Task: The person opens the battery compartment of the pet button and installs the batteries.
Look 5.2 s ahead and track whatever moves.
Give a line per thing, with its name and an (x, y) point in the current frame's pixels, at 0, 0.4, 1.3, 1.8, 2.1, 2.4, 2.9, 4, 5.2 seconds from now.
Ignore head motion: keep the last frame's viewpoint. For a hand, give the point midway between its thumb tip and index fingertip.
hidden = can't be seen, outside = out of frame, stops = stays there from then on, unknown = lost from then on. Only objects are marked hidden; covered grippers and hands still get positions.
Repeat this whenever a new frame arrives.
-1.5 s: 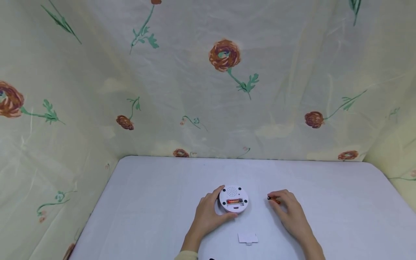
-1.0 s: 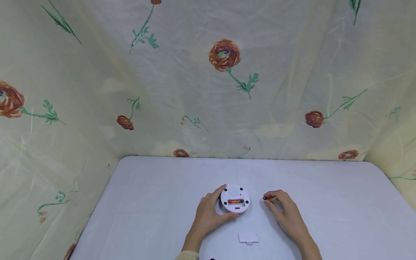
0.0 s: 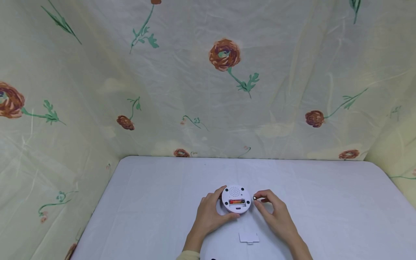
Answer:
orange and black battery: (259, 199) (257, 199) (250, 201) (248, 202) (245, 203) (243, 203) (241, 203) stops
right hand: (258, 194) (256, 194) (251, 196) (247, 197) (245, 198) (244, 198) (242, 198) (241, 188) (240, 187)

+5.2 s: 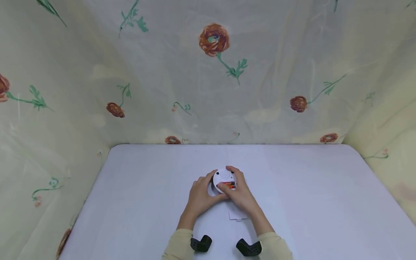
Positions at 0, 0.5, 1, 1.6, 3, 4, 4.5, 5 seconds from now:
white battery cover: (237, 215) (237, 215) (237, 215) (237, 215) (238, 212) (239, 212) (239, 211) (239, 206)
right hand: (230, 172) (230, 172) (230, 172) (231, 171) (246, 208) (247, 210) (246, 207) (247, 202)

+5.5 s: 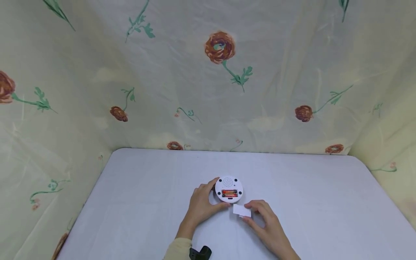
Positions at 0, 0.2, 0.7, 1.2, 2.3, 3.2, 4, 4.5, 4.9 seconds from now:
white battery cover: (242, 211) (241, 209) (239, 204) (237, 201) (232, 195) stops
right hand: (249, 207) (248, 205) (247, 202) (244, 199) (239, 193) (238, 192) (238, 191) (239, 188) (242, 184)

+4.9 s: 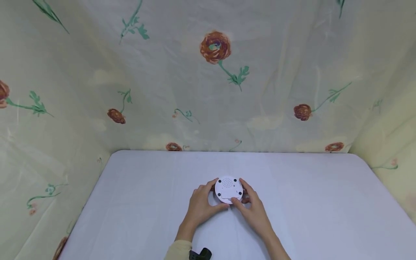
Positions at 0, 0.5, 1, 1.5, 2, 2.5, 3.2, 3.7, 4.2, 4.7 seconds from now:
white battery cover: (229, 194) (229, 195) (229, 195) (229, 194) (229, 194) (224, 185) hidden hidden hidden hidden
left hand: (230, 187) (231, 187) (231, 187) (230, 187) (231, 186) (226, 180) (229, 183) stops

